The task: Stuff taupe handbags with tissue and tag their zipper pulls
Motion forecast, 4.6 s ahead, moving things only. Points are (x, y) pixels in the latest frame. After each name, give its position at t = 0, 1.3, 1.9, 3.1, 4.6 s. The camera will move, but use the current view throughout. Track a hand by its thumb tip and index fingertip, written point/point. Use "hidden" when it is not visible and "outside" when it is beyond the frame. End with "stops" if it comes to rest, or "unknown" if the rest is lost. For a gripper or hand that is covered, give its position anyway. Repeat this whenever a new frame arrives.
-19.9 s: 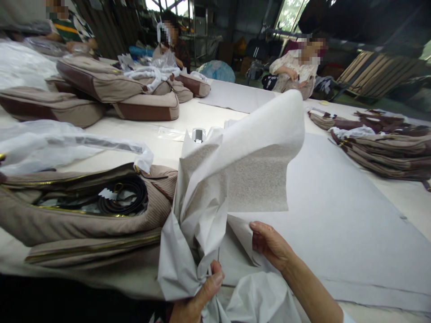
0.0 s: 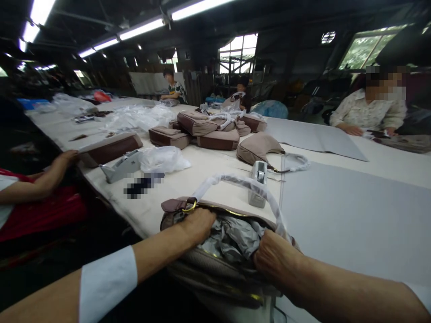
taupe handbag with gold zippers: (226, 251) (227, 255) (222, 241) (223, 241) (226, 245)
crumpled tissue paper: (232, 238) (228, 241) (232, 229) (206, 222) (207, 226)
left hand: (206, 231)/(211, 225) (194, 250)/(188, 244) (229, 258)/(225, 248) (277, 257)/(275, 248) (268, 239)/(268, 246)
right hand: (273, 276)/(268, 275) (278, 283)/(275, 285) (269, 252)/(268, 262) (295, 226)/(288, 224) (298, 238)/(283, 233)

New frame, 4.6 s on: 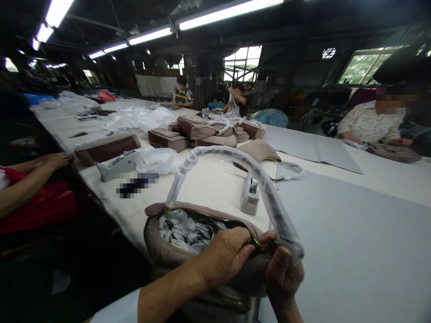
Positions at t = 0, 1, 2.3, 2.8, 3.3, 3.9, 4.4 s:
taupe handbag with gold zippers: (209, 251) (201, 254) (187, 265) (196, 263) (202, 257) (196, 254) (191, 250)
crumpled tissue paper: (192, 231) (174, 220) (159, 232) (161, 229) (160, 216) hidden hidden
left hand: (251, 247)/(250, 254) (223, 231)/(226, 231) unknown
right hand: (280, 247)/(267, 241) (247, 243)/(248, 237) (236, 255)/(228, 241) (237, 247)/(236, 239) (245, 250)/(242, 243) (241, 253)/(235, 252) (230, 256)/(222, 253)

